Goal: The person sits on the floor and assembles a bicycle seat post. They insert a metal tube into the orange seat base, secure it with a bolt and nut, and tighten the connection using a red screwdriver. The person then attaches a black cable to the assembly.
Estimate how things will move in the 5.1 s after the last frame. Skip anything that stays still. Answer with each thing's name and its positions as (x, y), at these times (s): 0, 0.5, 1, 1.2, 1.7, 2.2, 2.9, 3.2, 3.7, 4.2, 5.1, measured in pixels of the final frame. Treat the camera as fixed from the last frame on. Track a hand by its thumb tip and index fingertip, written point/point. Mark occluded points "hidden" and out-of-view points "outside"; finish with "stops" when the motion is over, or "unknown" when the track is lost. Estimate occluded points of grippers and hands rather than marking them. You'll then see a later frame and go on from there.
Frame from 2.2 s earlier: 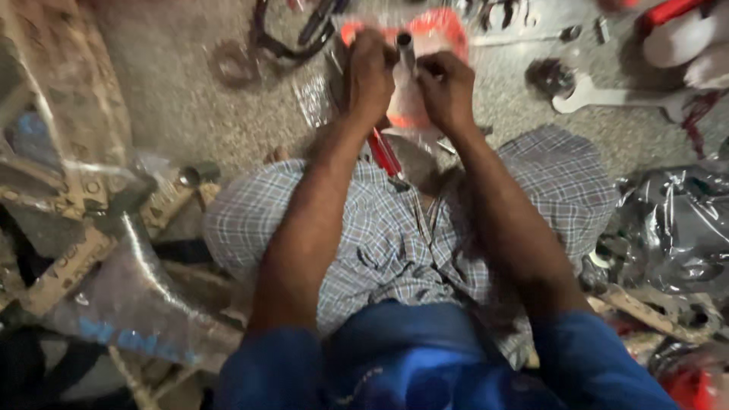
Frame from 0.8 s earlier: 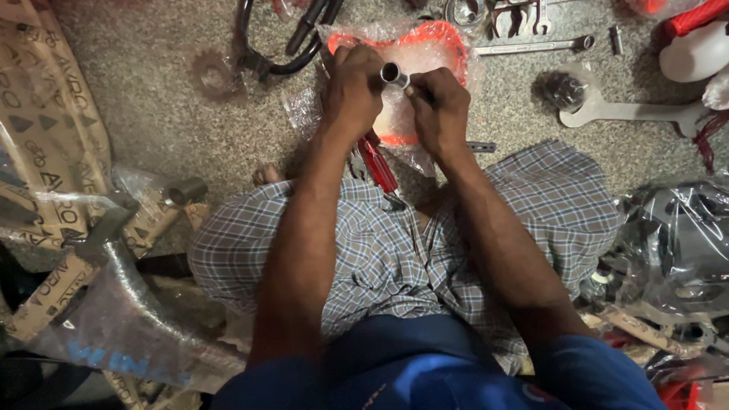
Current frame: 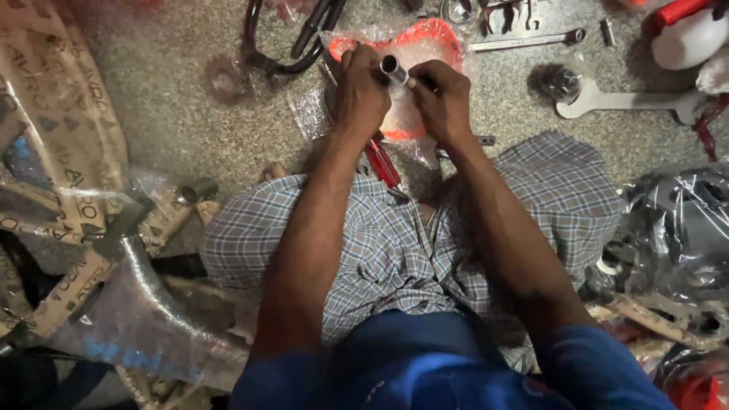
left hand: (382, 75)/(378, 62) (376, 80)/(377, 50) (383, 80)/(372, 60) (386, 74)/(381, 65) (379, 68)/(374, 65) (383, 68)/(381, 58) (388, 75)/(388, 68) (384, 75)/(376, 62) (382, 69)/(377, 55) (390, 72)/(389, 67) (410, 71)/(389, 59)
right hand: (410, 83)/(411, 79) (413, 79)/(414, 75) (410, 79)/(411, 75) (411, 81)/(414, 80) (409, 90)/(417, 75) (412, 89)/(419, 78) (414, 81)/(418, 76) (415, 77)/(427, 78) (415, 74)/(427, 77) (414, 75)/(425, 78) (390, 181)/(394, 166)

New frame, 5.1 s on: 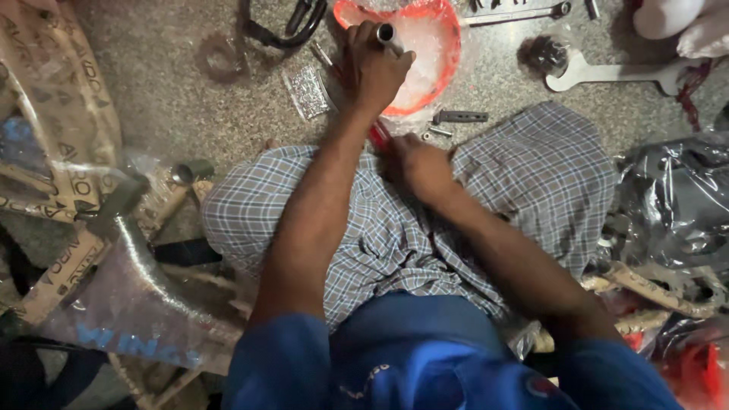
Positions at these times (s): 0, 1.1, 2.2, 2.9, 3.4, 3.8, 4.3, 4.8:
orange bubble-wrapped bicycle seat with metal post: (408, 51) (450, 195) stops
red screwdriver: (377, 133) (549, 284) (521, 256) (526, 257) (526, 250) (525, 248) (526, 241) (520, 251)
left hand: (412, 55)/(392, 42) (446, 212)/(425, 185) (450, 211)/(427, 180) (451, 214)/(432, 181) (448, 215)/(428, 193) (449, 211)/(430, 183) (448, 212)/(432, 176) (446, 213)/(436, 176)
right hand: (393, 162)/(397, 147) (559, 310)/(559, 278) (564, 284)/(528, 260) (564, 271)/(533, 258) (542, 271)/(542, 242) (544, 267)/(539, 241) (551, 247)/(552, 236) (543, 266)/(541, 241)

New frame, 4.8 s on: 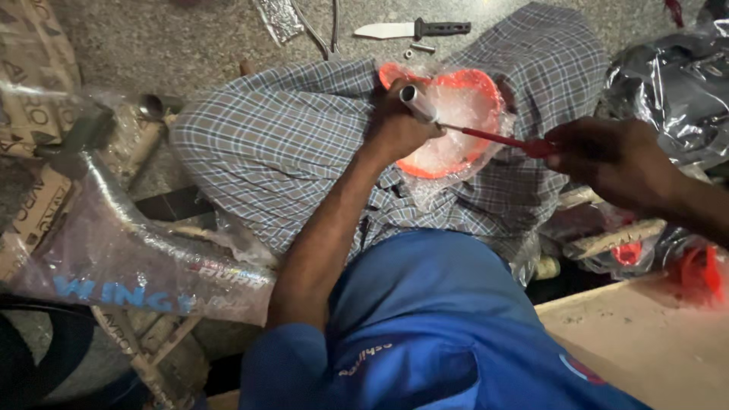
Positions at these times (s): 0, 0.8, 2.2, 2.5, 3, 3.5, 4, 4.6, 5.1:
left hand: (442, 133)/(428, 92) (447, 131)/(423, 98) (446, 124)/(422, 108) (445, 124)/(422, 105) (447, 128)/(424, 88) (443, 132)/(422, 96) (444, 128)/(423, 83) (442, 123)/(424, 99) (439, 125)/(413, 86)
right hand: (553, 164)/(548, 138) (556, 196)/(539, 149) (565, 187)/(538, 156) (557, 185)/(534, 155) (568, 176)/(532, 137) (540, 172)/(545, 134) (562, 166)/(539, 142) (537, 167)/(546, 144) (548, 153)/(544, 129)

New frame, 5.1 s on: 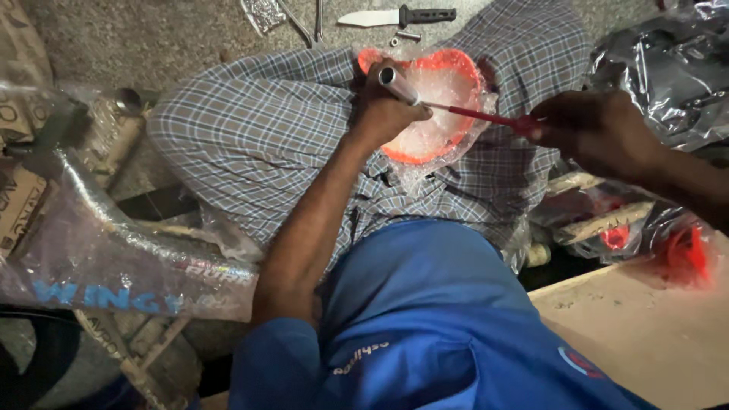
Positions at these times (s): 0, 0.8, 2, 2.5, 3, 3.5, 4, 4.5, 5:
orange bubble-wrapped bicycle seat with metal post: (424, 101) (427, 99) (421, 97) (420, 100) (419, 101) (428, 40) outside outside outside
red screwdriver: (518, 124) (518, 126) (510, 126) (513, 121) (510, 135) outside outside stops
left hand: (428, 114)/(401, 74) (433, 114)/(403, 79) (431, 110)/(405, 93) (430, 112)/(401, 78) (428, 112)/(400, 77) (419, 35)/(400, 25) outside outside outside
right hand: (537, 138)/(533, 114) (550, 157)/(523, 131) (534, 158)/(511, 125) (540, 156)/(515, 126) (525, 137)/(513, 133) outside outside outside outside

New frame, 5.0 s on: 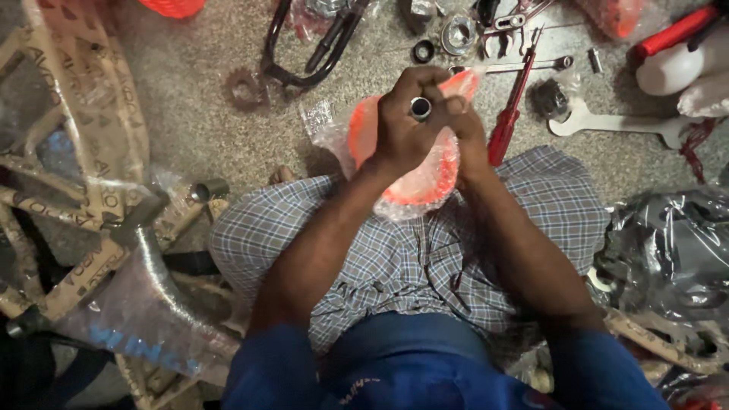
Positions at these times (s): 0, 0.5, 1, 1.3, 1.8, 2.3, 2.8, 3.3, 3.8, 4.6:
orange bubble-wrapped bicycle seat with metal post: (410, 137) (543, 58) (573, 69) (598, 58) (580, 49) (579, 345) outside (510, 380) (515, 398) outside
black curved tubular bracket: (302, 63) (302, 46) (387, 60) (469, 73) (455, 80) (437, 261) (442, 344) (434, 296) (449, 305) (481, 329)
left hand: (462, 99)/(440, 79) (303, 62)/(273, 33) (401, 73)/(387, 48) (503, 111)/(484, 66) (498, 116)/(485, 75) (470, 378)/(451, 354) outside (449, 369)/(452, 323) outside/(469, 379) outside/(502, 379)
right hand: (454, 105)/(440, 106) (627, 34)/(605, 28) (642, 61)/(644, 37) (651, 66)/(717, 36) (605, 46)/(662, 4) (591, 356)/(644, 291) outside/(557, 382) (511, 368)/(520, 318) (517, 402)/(532, 339) outside

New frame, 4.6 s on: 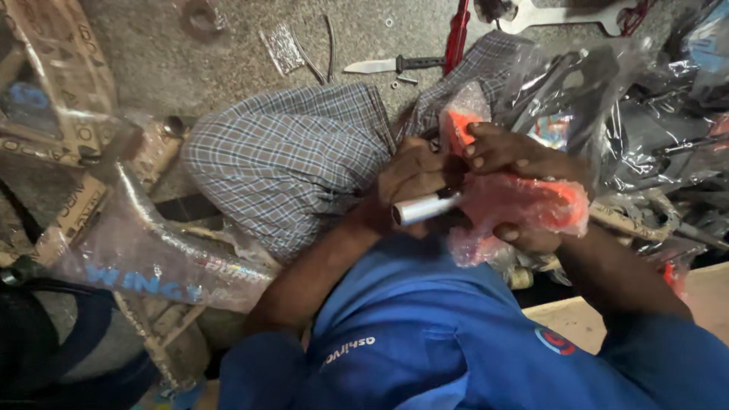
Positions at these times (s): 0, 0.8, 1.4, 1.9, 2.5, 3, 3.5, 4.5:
orange bubble-wrapped bicycle seat with metal post: (507, 196) (529, 215) (505, 159) (376, 16) outside outside outside outside
black curved tubular bracket: (451, 177) (458, 180) (427, 151) (355, 83) outside outside outside outside
small silver bolt: (407, 80) (407, 80) (407, 80) hidden hidden (387, 53) hidden hidden
left hand: (466, 208)/(466, 175) (464, 222)/(471, 198) (372, 186)/(372, 179) (353, 57)/(385, 63) outside outside outside outside
right hand: (498, 231)/(513, 168) (515, 261)/(530, 199) (489, 203)/(530, 176) (422, 120)/(412, 60) (386, 68)/(391, 61) (371, 20)/(376, 23) outside outside

